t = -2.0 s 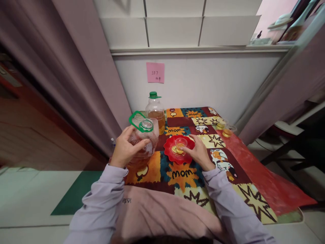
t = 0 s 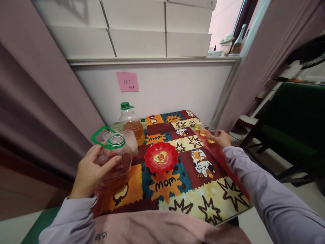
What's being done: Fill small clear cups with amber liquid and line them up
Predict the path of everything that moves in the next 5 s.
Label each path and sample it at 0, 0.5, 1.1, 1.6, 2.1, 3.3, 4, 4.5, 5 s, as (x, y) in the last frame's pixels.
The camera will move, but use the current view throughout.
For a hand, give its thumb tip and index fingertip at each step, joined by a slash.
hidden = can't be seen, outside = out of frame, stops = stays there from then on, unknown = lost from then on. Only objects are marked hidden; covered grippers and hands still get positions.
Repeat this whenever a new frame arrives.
small clear plastic cup: hidden hidden hidden (127, 139) hidden (162, 155) (161, 155) (162, 155) (160, 157)
left hand: (118, 155)/(110, 152) (118, 156)/(109, 154) (119, 157)/(111, 153) (118, 160)/(112, 152) (115, 162)/(109, 153) (120, 160)/(112, 154) (123, 160)/(115, 152) (124, 160)/(116, 150) (126, 159)/(118, 151)
right hand: (209, 136)/(215, 134) (208, 136)/(215, 133) (194, 132)/(197, 125) (136, 139)/(134, 139) unknown

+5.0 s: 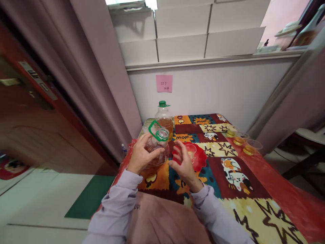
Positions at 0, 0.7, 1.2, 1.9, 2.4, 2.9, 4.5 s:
left hand: (163, 147)/(156, 138) (137, 135)/(144, 130) (137, 164)/(139, 155) (142, 159)/(145, 156) (138, 157)/(143, 152) (137, 157)/(141, 153) (134, 156)/(134, 151)
right hand: (168, 159)/(176, 140) (166, 150)/(167, 138) (169, 150)/(169, 140) (174, 149)/(174, 140) (175, 151)/(174, 141) (177, 149)/(174, 140) (179, 149)/(173, 141)

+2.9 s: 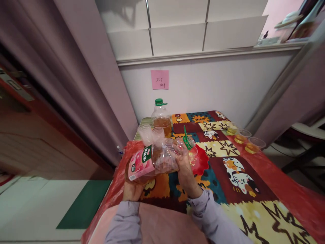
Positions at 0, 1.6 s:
left hand: (133, 163)/(137, 157) (130, 162)/(130, 156)

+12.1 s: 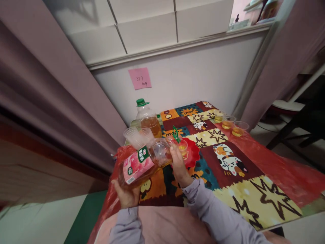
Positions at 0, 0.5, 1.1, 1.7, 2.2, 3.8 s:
open plastic tea bottle with pink label and green handle: (145, 161) (152, 159) (146, 160) (141, 155) (138, 157) (136, 158)
small clear plastic cup: (183, 149) (183, 149) (183, 149) (179, 148) (183, 149) (250, 138)
left hand: (112, 177)/(124, 162) (125, 171)/(135, 161) (123, 171)/(118, 161) (146, 165)/(130, 144) (144, 164)/(128, 145) (140, 161)/(128, 150)
right hand: (171, 145)/(166, 141) (169, 146)/(168, 142) (158, 151)/(162, 150) (165, 156)/(166, 148) (180, 155)/(183, 140) (243, 136)/(255, 134)

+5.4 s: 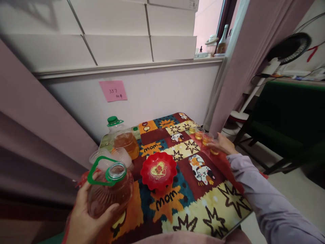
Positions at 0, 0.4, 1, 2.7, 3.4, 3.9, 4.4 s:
open plastic tea bottle with pink label and green handle: (111, 192) (112, 190) (119, 188) hidden (112, 195) (114, 194) (121, 192)
small clear plastic cup: hidden hidden hidden (103, 161) (161, 167) (160, 169) (160, 170)
left hand: (114, 194)/(97, 178) (115, 194)/(97, 178) (125, 194)/(104, 174) unknown
right hand: (206, 144)/(215, 135) (213, 148)/(219, 141) (192, 152)/(198, 140) (106, 163)/(107, 163) (163, 166)/(164, 169) (163, 171)/(160, 162) (156, 172)/(161, 153)

